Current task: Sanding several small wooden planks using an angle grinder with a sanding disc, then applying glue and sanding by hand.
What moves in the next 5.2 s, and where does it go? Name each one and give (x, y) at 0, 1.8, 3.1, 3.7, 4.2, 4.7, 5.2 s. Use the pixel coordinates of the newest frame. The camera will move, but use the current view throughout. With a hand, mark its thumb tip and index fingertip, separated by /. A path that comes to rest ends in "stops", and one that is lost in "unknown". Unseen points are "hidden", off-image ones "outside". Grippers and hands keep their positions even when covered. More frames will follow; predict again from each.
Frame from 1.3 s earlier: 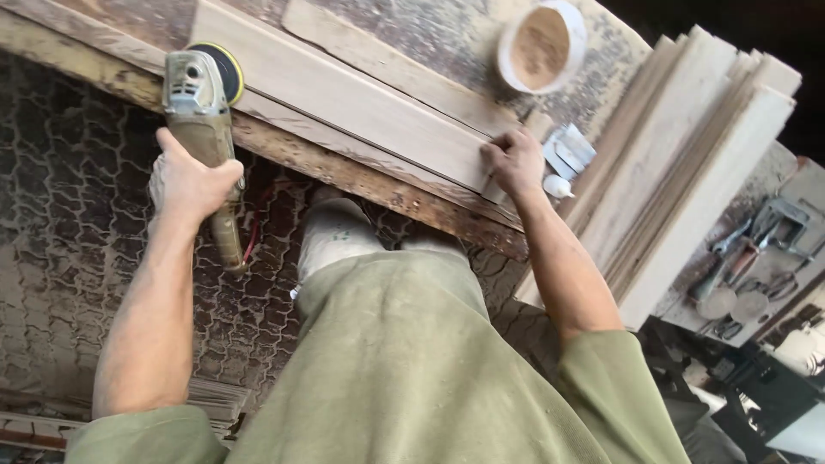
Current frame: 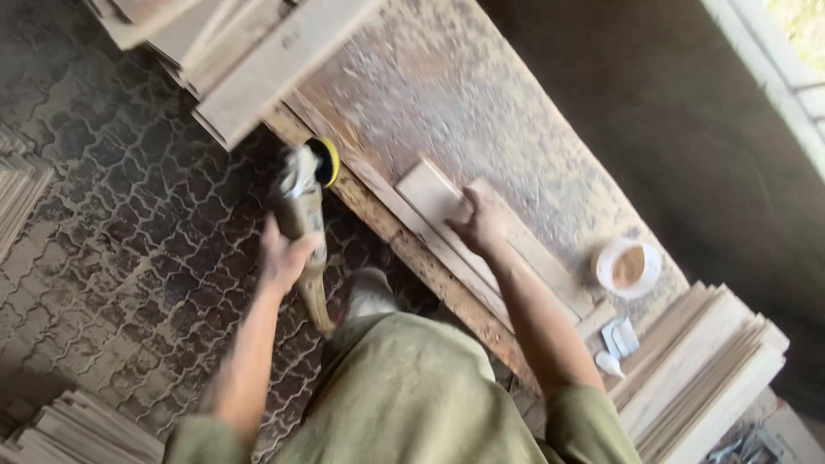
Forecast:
angle grinder with yellow sanding disc: (302, 219) (295, 219) (374, 247) (475, 270) (516, 309) (426, 237) (504, 339)
small pale wooden plank: (715, 410) (677, 314) (483, 246) (507, 250) (507, 250) (488, 265) (480, 264)
left hand: (326, 237)/(300, 209) (299, 215)/(314, 215) (397, 273)/(366, 234) (477, 295)/(461, 259) (507, 330)/(497, 295) (436, 260)/(412, 225) (497, 360)/(485, 317)
right hand: (449, 223)/(467, 193) (626, 345)/(674, 357) (498, 293)/(511, 270) (541, 347)/(553, 337) (551, 347)/(561, 339) (553, 329)/(559, 320) (553, 330)/(557, 326)

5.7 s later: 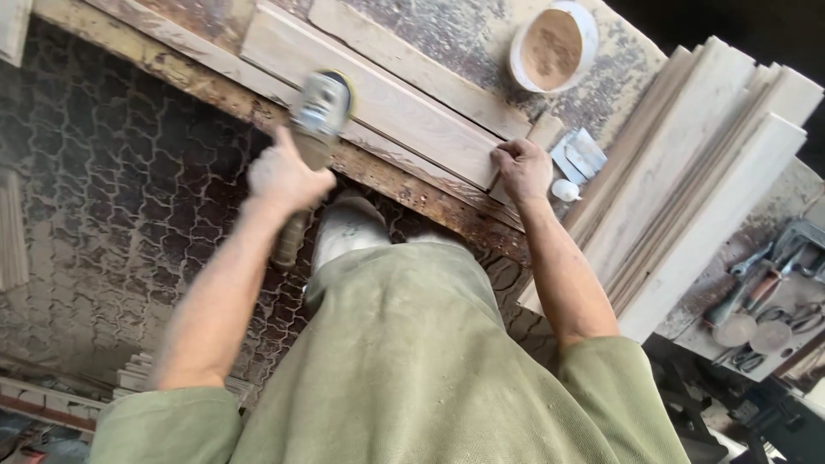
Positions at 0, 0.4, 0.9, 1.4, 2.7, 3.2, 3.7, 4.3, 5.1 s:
angle grinder with yellow sanding disc: (309, 148) (413, 197) (227, 136) (239, 150) (58, 119) outside outside (87, 82) (87, 82)
small pale wooden plank: (374, 98) (367, 95) (371, 101) (374, 107) (376, 89) (376, 89) (376, 89) (376, 89) (328, 81)
small white glue bottle: (565, 191) (565, 191) (565, 191) (565, 191) (565, 191) (565, 191) (565, 191) (520, 167) (197, 106)
left hand: (325, 174)/(290, 141) (403, 221)/(390, 192) (247, 154)/(207, 131) (257, 171)/(220, 149) (63, 131)/(30, 101) outside (191, 25)/outside (270, 133)/(249, 114) (212, 109)/(207, 120)
right hand: (494, 154)/(498, 148) (486, 151)/(491, 145) (485, 148)/(490, 144) (488, 148)/(493, 144) (187, 218)/(181, 156) (105, 226)/(108, 208) (416, 199)/(433, 192) (502, 163)/(527, 153) (333, 108)/(351, 58)

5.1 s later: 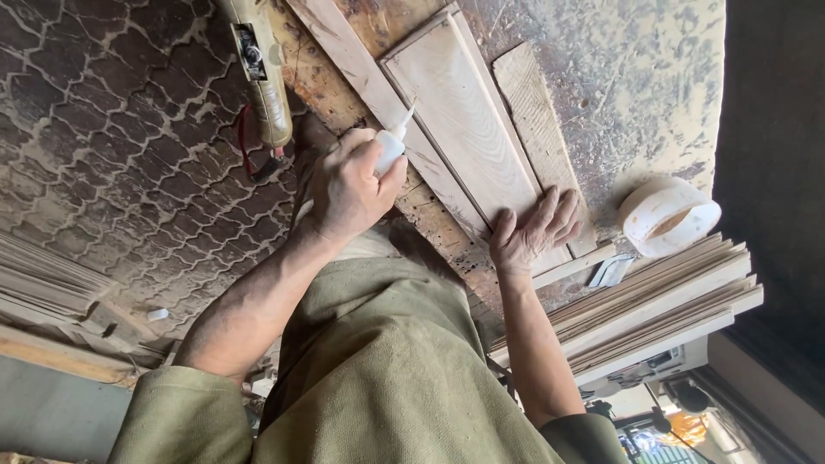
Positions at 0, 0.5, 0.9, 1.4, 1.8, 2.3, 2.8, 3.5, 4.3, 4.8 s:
small pale wooden plank: (474, 135) (467, 138) (466, 139) (466, 137) (497, 132) (497, 132) (497, 132) (497, 132) (498, 140) (509, 139)
small white glue bottle: (388, 147) (367, 132) (373, 131) (387, 137) (440, 149) (422, 192) (400, 202) (449, 214) hidden hidden
folded pale blue sandpaper: (612, 269) (612, 269) (612, 269) (612, 269) (612, 269) (612, 269) (612, 269) (646, 261) (438, 82) (417, 110)
left hand: (400, 155)/(384, 159) (381, 136)/(368, 143) (383, 136)/(372, 144) (393, 144)/(382, 148) (443, 158)/(429, 153) (422, 197)/(413, 192) (401, 212)/(396, 202) (441, 219)/(435, 208) (521, 242)/(508, 241) (528, 246)/(530, 241)
right hand: (499, 204)/(550, 183) (502, 208)/(552, 183) (501, 208)/(549, 184) (502, 204)/(552, 180) (649, 230)/(659, 224) (676, 194)/(670, 195) (511, 152)/(506, 157) (655, 274)/(649, 264) (425, 102)/(436, 51) (410, 112)/(395, 72)

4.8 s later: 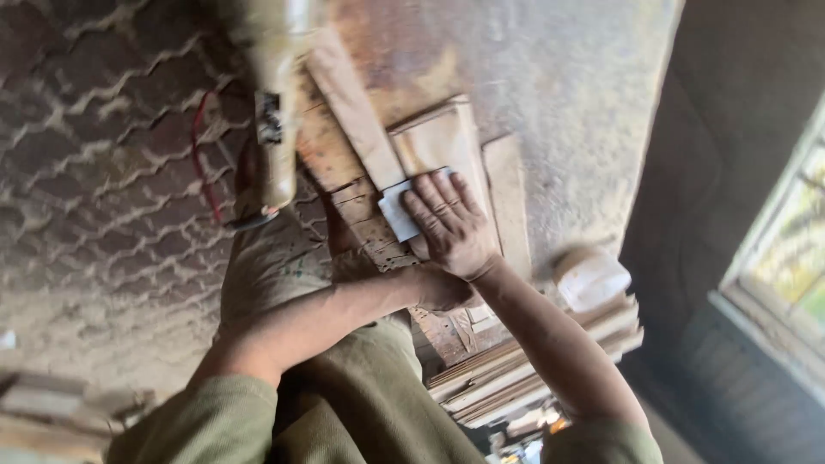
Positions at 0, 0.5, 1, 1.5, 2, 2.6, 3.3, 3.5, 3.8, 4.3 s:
small pale wooden plank: (458, 206) (456, 214) (456, 215) (452, 211) (445, 216) (487, 237) (484, 234) (483, 233) (506, 292) (506, 292)
small white glue bottle: hidden (478, 315) (480, 316) (479, 314) (467, 301) (432, 171) (421, 199) (382, 247) (396, 282) (427, 280)
folded pale blue sandpaper: (407, 206) (387, 165) (386, 175) (358, 166) (410, 150) (500, 229) (500, 229) (491, 234) (427, 159) (506, 334)
left hand: (471, 302)/(471, 297) (468, 299)/(461, 302) (476, 300)/(468, 303) (468, 298)/(467, 303) (458, 294)/(444, 302) (433, 180)/(413, 183) (412, 202)/(399, 210) (380, 237)/(362, 243) (372, 267)/(361, 267) (407, 262)/(399, 254)
right hand: (417, 227)/(405, 189) (398, 197)/(392, 148) (404, 203)/(387, 162) (379, 204)/(357, 162) (424, 169)/(421, 134) (494, 248)/(502, 219) (489, 244)/(499, 216) (477, 250)/(486, 219) (417, 185)/(429, 150) (485, 339)/(503, 327)

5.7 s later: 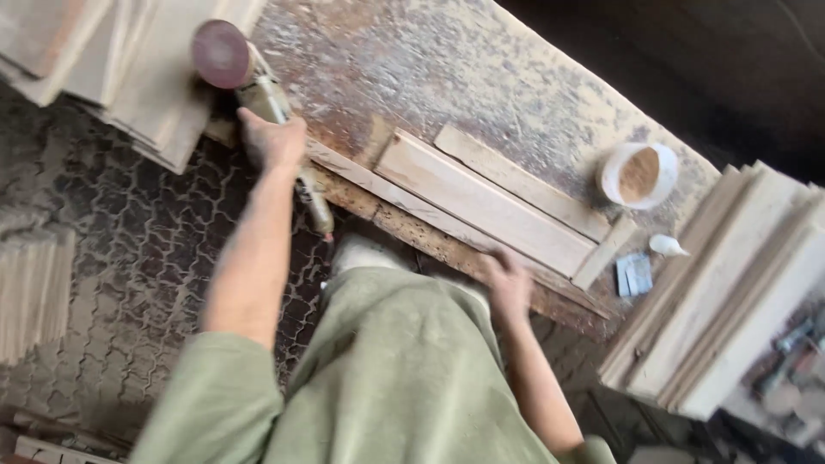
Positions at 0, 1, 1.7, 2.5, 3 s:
angle grinder with yellow sanding disc: (271, 122) (301, 212) (391, 219) (337, 186) (446, 231)
small pale wooden plank: (483, 204) (483, 204) (472, 197) (458, 192) (463, 176)
left hand: (302, 125)/(255, 109) (339, 206)/(308, 201) (406, 250)/(383, 225) (368, 210)/(330, 178) (462, 262)/(443, 225)
right hand: (478, 258)/(494, 243) (384, 295)/(381, 257) (499, 266)/(513, 235) (514, 254)/(513, 234) (557, 267)/(562, 261)

